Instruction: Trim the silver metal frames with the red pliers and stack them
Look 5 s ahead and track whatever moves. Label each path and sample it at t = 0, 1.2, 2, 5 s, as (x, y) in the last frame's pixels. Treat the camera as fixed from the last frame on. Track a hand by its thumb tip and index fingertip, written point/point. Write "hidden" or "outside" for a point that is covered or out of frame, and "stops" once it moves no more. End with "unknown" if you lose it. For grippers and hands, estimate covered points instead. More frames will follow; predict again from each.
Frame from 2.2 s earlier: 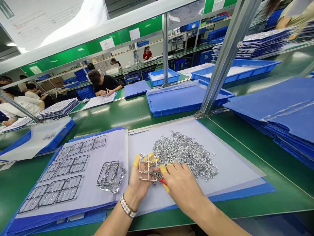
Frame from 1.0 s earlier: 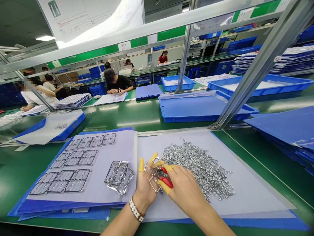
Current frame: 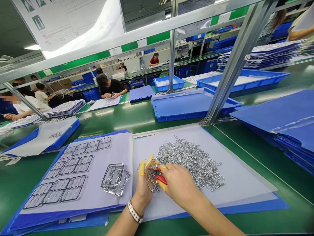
red-handled pliers: (160, 176) (168, 177) (165, 176) hidden
silver metal frame: (152, 174) (155, 177) (153, 175) (117, 170)
silver metal frame: (104, 143) (104, 143) (104, 143) (109, 149)
left hand: (144, 160)/(154, 157) (144, 159)/(155, 157) (142, 160)/(153, 157) (102, 138)/(114, 133)
right hand: (163, 176)/(162, 172) (171, 178)/(172, 175) (169, 177)/(169, 174) unknown

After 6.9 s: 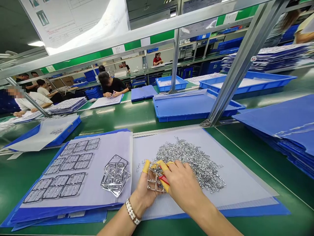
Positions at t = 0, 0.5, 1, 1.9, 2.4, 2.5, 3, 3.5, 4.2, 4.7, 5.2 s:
red-handled pliers: (163, 178) (165, 180) (173, 181) (169, 180) (172, 191) (171, 191) (171, 190) (163, 186) (174, 170) (153, 195) (158, 179)
silver metal frame: (156, 178) (157, 179) (158, 180) (157, 179) (157, 176) (158, 176) (157, 176) (155, 174) (164, 179) (155, 170) (151, 172)
left hand: (150, 161)/(162, 168) (149, 161)/(163, 166) (151, 161)/(168, 168) (149, 161)/(166, 169) (149, 159)/(165, 164) (150, 159)/(166, 164) (149, 158)/(166, 165) (148, 158)/(162, 159) (173, 188)/(159, 159) (150, 161)/(161, 159) (147, 161)/(151, 155)
right hand: (166, 175)/(162, 165) (168, 176)/(165, 167) (175, 178)/(173, 171) (175, 177)/(172, 173) (175, 189)/(173, 180) (174, 189)/(173, 180) (178, 187)/(172, 179) (166, 185)/(162, 174) (166, 168)/(166, 163) (158, 191)/(148, 183) (159, 179)/(158, 170)

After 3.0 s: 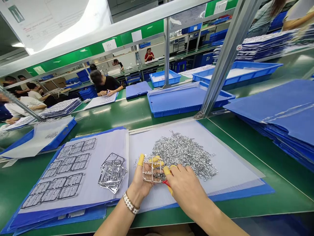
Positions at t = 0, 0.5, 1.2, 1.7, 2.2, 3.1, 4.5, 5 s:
red-handled pliers: (166, 181) (158, 179) (167, 162) (147, 188) (154, 172) (155, 173) (164, 170) (162, 170)
left hand: (144, 154)/(160, 158) (142, 153)/(156, 153) (167, 179)/(153, 153) (144, 156)/(155, 153) (141, 156)/(146, 150) (144, 158)/(147, 151) stops
right hand: (172, 178)/(167, 171) (161, 177)/(157, 167) (159, 161)/(160, 156) (152, 183)/(142, 177) (155, 172)/(153, 164) (159, 172)/(157, 166) (165, 169)/(166, 165) (166, 169)/(165, 166)

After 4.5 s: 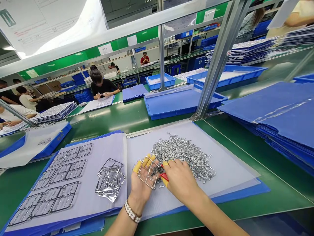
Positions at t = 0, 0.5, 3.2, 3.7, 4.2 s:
red-handled pliers: (163, 174) (161, 175) hidden hidden (154, 187)
silver metal frame: (149, 172) (148, 172) (110, 169) stops
silver metal frame: (65, 197) (65, 197) (65, 197) (72, 194) (58, 195)
left hand: (142, 160)/(149, 156) (141, 160)/(147, 156) (66, 206)/(75, 184) (62, 198)/(83, 184) (58, 208)/(65, 175)

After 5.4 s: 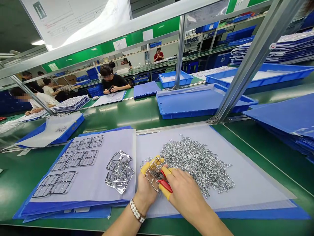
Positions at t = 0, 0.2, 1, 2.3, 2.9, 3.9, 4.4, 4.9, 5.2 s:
red-handled pliers: (164, 180) (164, 181) (164, 181) (171, 177) (173, 182) (171, 187) (182, 175) (185, 181) (158, 202)
silver metal frame: (155, 173) (156, 174) (156, 173) (157, 174) (160, 175) (158, 171) (171, 185) (167, 180) (164, 177)
left hand: (151, 162)/(158, 158) (153, 163)/(159, 158) (154, 164)/(159, 158) (152, 164)/(158, 159) (153, 164)/(161, 160) (152, 161)/(158, 156) (174, 191)/(172, 169) unknown
right hand: (166, 181)/(162, 170) (166, 182)/(163, 170) (166, 182)/(165, 174) (173, 176)/(172, 168) (177, 183)/(177, 177) (178, 189)/(173, 181) (175, 173)/(174, 171) (179, 181)/(174, 170) (169, 204)/(156, 196)

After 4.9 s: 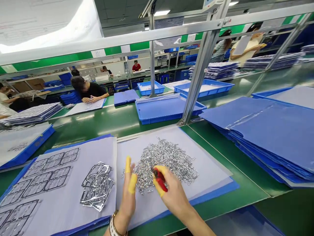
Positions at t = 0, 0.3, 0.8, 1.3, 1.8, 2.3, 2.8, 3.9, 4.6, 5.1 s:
red-handled pliers: (159, 179) (138, 207) (148, 185) (144, 185) (145, 185) (144, 185) (149, 178) (147, 178) (153, 183) (151, 182)
silver metal frame: (144, 182) (143, 180) (137, 182) (137, 181) (137, 181) (137, 181) (138, 180) stops
right hand: (154, 181)/(150, 171) (148, 207)/(136, 202) (149, 186)/(145, 177) (147, 187)/(144, 178) (146, 187)/(144, 175) (146, 187)/(144, 177) (151, 179)/(149, 172) (151, 179)/(150, 174) (155, 184)/(154, 178) (155, 184)/(154, 181)

